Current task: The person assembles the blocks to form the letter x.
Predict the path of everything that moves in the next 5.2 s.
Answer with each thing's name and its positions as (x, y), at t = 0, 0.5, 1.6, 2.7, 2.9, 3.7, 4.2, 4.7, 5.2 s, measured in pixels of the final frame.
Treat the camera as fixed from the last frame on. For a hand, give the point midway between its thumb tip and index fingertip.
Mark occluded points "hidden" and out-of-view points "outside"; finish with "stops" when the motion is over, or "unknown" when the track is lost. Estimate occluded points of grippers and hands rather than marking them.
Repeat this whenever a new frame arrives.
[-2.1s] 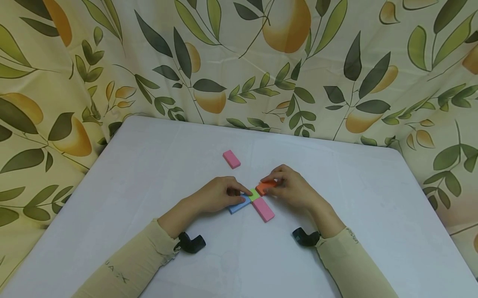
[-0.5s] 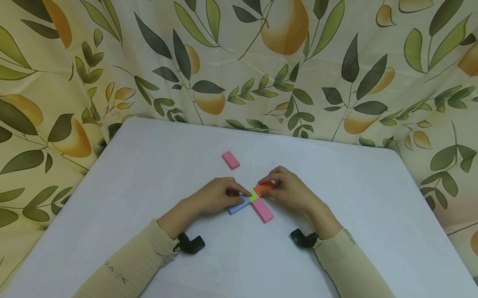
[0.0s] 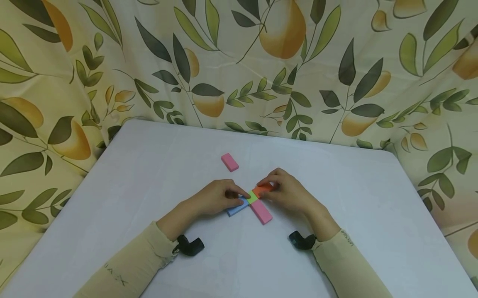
left hand: (254, 200) (254, 201) (255, 202) (254, 201) (254, 201) (255, 201) (255, 201) (255, 198) (249, 189)
right hand: (268, 191) (267, 190) (268, 188) (267, 199) (267, 202) (266, 207) stops

